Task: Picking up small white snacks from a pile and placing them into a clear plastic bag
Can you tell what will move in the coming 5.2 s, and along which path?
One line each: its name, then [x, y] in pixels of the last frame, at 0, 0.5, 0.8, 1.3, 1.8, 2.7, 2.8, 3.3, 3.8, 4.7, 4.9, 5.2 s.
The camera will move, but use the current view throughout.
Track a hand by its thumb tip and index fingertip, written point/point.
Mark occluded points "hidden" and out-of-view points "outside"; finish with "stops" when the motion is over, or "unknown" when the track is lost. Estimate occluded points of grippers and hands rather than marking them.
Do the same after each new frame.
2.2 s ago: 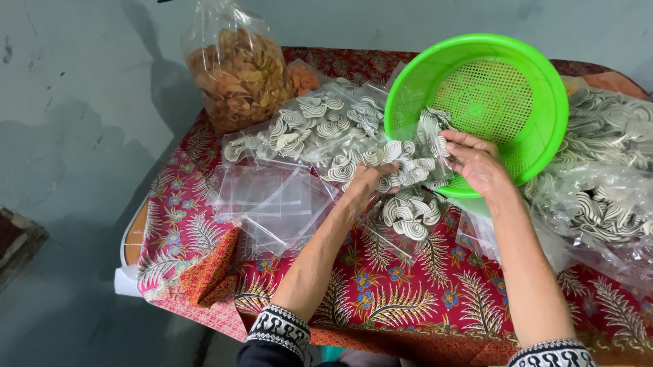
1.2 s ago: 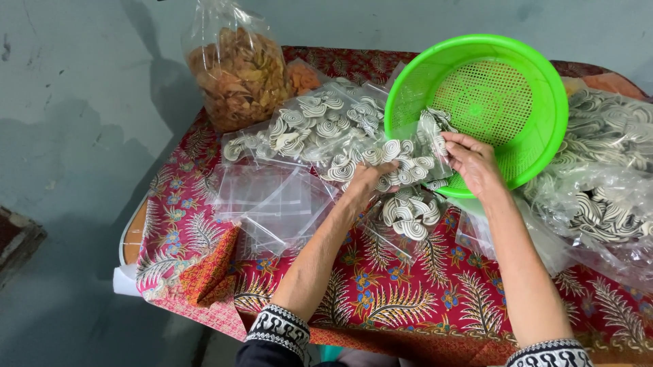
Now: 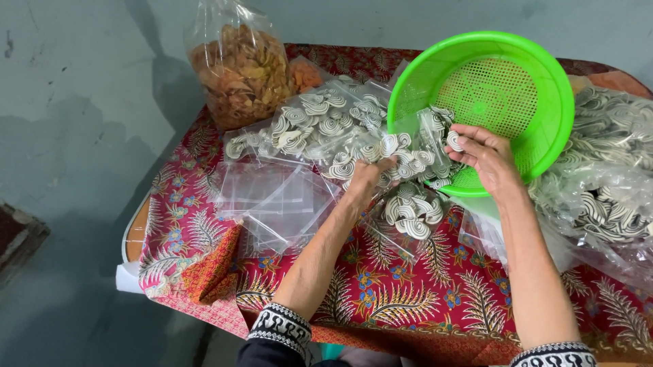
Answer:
small white spiral snack: [455, 141] [446, 140] [448, 141] [451, 142] [449, 142] [443, 145] [443, 143] [446, 145] [446, 151] [453, 146] [450, 148] [455, 153]
right hand: [460, 139]/[455, 126] [449, 141]/[446, 128] [452, 143]/[449, 131] [453, 141]/[451, 128] [450, 141]/[448, 130] [450, 144]/[444, 132] [449, 144]/[444, 132] [452, 145]/[446, 138] [454, 150]/[444, 140] [462, 139]/[459, 129] [460, 140]/[456, 131] [467, 146]/[458, 139]

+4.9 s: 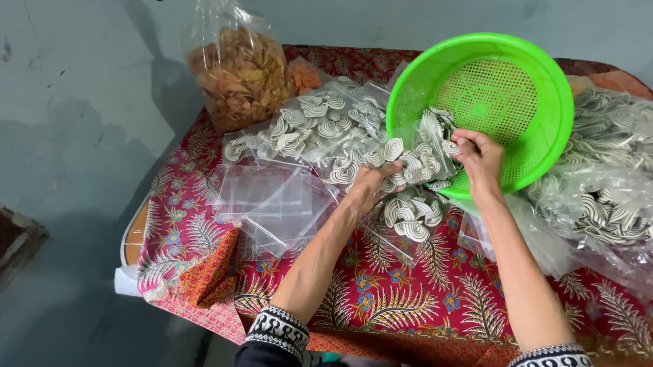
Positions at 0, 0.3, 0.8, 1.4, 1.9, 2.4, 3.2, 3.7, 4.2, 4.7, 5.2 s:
round white spiral snack: hidden hidden hidden hidden [453, 157] [457, 137] [462, 134] [452, 139] [445, 146] [452, 145] [449, 150]
right hand: [461, 139]/[457, 131] [469, 145]/[459, 139] [464, 165]/[446, 151] [442, 172]/[444, 166] [452, 163]/[442, 149] [463, 137]/[467, 126] [472, 131]/[475, 122] [460, 134]/[461, 124] [454, 142]/[450, 133] [461, 139]/[458, 130] [453, 143]/[449, 135]

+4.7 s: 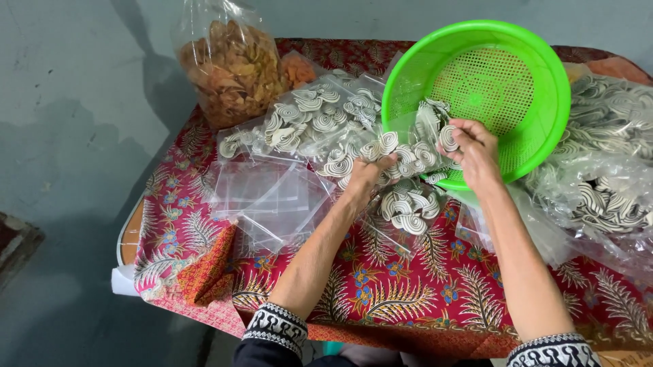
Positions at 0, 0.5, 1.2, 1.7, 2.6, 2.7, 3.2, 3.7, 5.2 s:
round white spiral snack: [449, 138] [446, 143] [443, 152] [436, 142] hidden hidden hidden hidden hidden
left hand: [394, 156]/[390, 154] [395, 157]/[391, 155] [401, 161]/[397, 166] [399, 159]/[398, 167] [399, 157]/[398, 162] [401, 158]/[400, 162] [400, 155]/[397, 161] [404, 157]/[402, 163] [385, 144]/[380, 146]
right hand: [458, 132]/[455, 122] [451, 136]/[446, 127] [443, 150]/[434, 139] [448, 149]/[446, 122] [451, 121]/[439, 115] [449, 122]/[436, 114] [450, 126]/[445, 112] [445, 123]/[437, 111] [434, 133]/[432, 129]

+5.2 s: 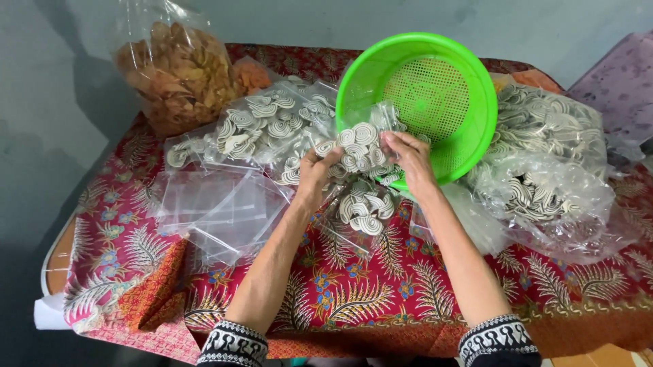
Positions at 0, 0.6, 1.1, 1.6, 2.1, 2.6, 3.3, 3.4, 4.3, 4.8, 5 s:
small clear plastic bag of spiral snacks: [357, 148] [360, 150] [363, 155] [365, 157] [354, 135] [362, 148] [358, 159] stops
left hand: [339, 149]/[334, 151] [340, 151]/[338, 151] [345, 155]/[343, 152] [348, 157]/[345, 152] [334, 140]/[331, 133] [353, 146]/[357, 125] [347, 149]/[351, 146] [350, 149]/[353, 145] [354, 158]/[358, 157] stops
right hand: [384, 137]/[382, 134] [389, 136]/[387, 132] [394, 136]/[391, 133] [396, 135]/[393, 132] [386, 134]/[385, 131] [392, 137]/[385, 132] [363, 155]/[359, 153] [365, 155]/[359, 153] [363, 162]/[359, 161] stops

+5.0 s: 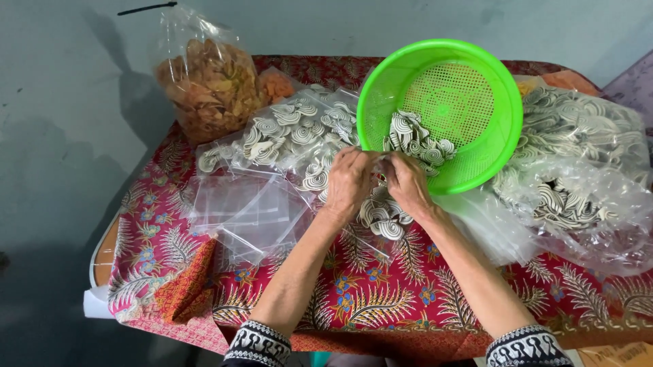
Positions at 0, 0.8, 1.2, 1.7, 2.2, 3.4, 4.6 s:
right hand: [383, 165]/[381, 164] [384, 164]/[383, 164] [387, 160]/[386, 159] [388, 159]/[385, 150] [390, 160]/[384, 160] [391, 161]/[387, 160] [390, 155]/[387, 154]

